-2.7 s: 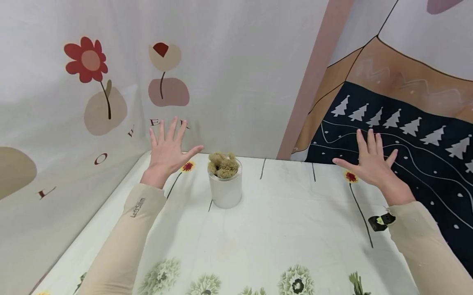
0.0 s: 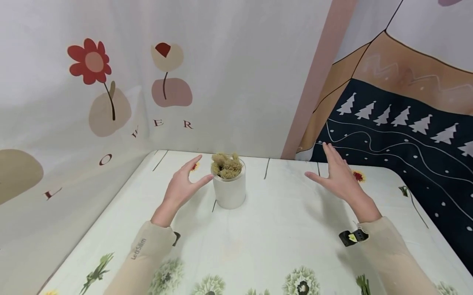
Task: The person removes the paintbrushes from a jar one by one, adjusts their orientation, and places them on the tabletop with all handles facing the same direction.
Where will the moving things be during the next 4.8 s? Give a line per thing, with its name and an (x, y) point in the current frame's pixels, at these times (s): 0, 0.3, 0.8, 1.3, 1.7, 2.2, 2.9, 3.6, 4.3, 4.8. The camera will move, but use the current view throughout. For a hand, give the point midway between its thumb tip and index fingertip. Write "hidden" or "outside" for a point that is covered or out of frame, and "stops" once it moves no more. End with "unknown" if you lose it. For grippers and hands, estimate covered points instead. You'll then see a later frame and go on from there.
orange-handled paintbrush: hidden hidden hidden hidden hidden hidden (231, 168) (232, 161) (241, 145) (255, 138)
left hand: (199, 165) (204, 168) (210, 172) stops
right hand: (309, 158) (299, 159) (284, 161) (268, 163) (256, 166) (240, 167) (227, 164) (229, 152) (244, 126) (261, 113)

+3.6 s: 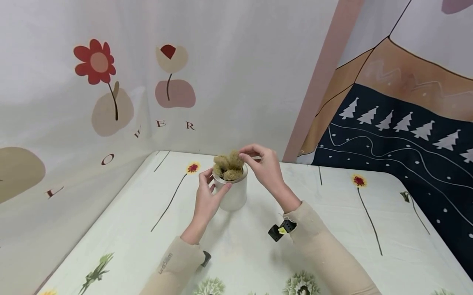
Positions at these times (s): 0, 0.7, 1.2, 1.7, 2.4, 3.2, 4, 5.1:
orange-handled paintbrush: (234, 163) (245, 147) (258, 141) (270, 142) (277, 146) (281, 152) (281, 159) (279, 169)
right hand: (232, 154) (247, 128) (265, 116) (278, 114) (286, 118) (288, 126) (288, 132) (283, 144)

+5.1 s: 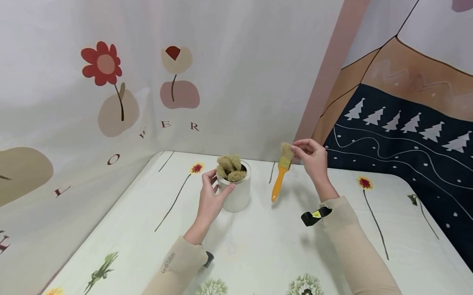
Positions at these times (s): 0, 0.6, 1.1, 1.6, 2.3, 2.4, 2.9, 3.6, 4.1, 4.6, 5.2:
orange-handled paintbrush: (283, 170) (277, 180) (272, 186) (272, 188) (274, 194) (274, 194) (273, 196) (272, 203) stops
right hand: (287, 145) (281, 155) (277, 161) (275, 167) (277, 174) (277, 175) (278, 173) (279, 172) (277, 172) (272, 173) (266, 172)

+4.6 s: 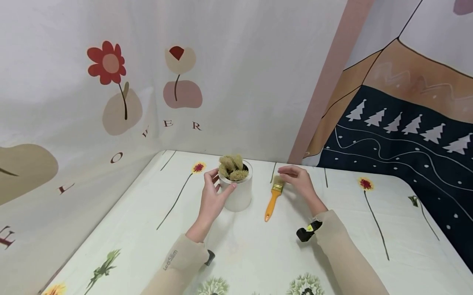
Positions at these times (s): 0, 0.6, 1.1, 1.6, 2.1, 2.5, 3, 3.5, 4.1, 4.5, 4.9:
orange-handled paintbrush: (238, 175) (238, 175) (238, 175) (238, 175) (238, 175) (238, 175) (236, 175) (236, 172) (247, 160) (256, 151) (266, 147)
right hand: (274, 172) (267, 172) (260, 173) (251, 172) (240, 174) (236, 177) (236, 174) (237, 168) (252, 149) (266, 137) (277, 132)

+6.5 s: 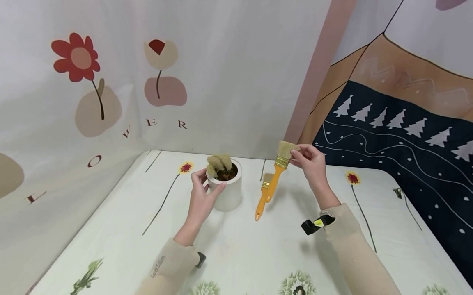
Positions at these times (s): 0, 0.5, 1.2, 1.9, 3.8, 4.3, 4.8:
orange-handled paintbrush: (280, 167) (283, 178) (284, 186) (286, 192) (288, 200) stops
right hand: (286, 150) (289, 156) (288, 165) (287, 173) (285, 170) (282, 169) (278, 168)

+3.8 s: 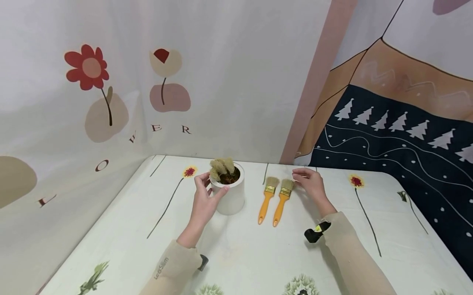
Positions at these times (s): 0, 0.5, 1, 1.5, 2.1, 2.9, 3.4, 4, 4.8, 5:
right hand: (288, 173) (284, 172) (281, 171) (275, 169) (265, 168) (246, 162) (230, 162) (221, 167) (227, 165) (228, 163)

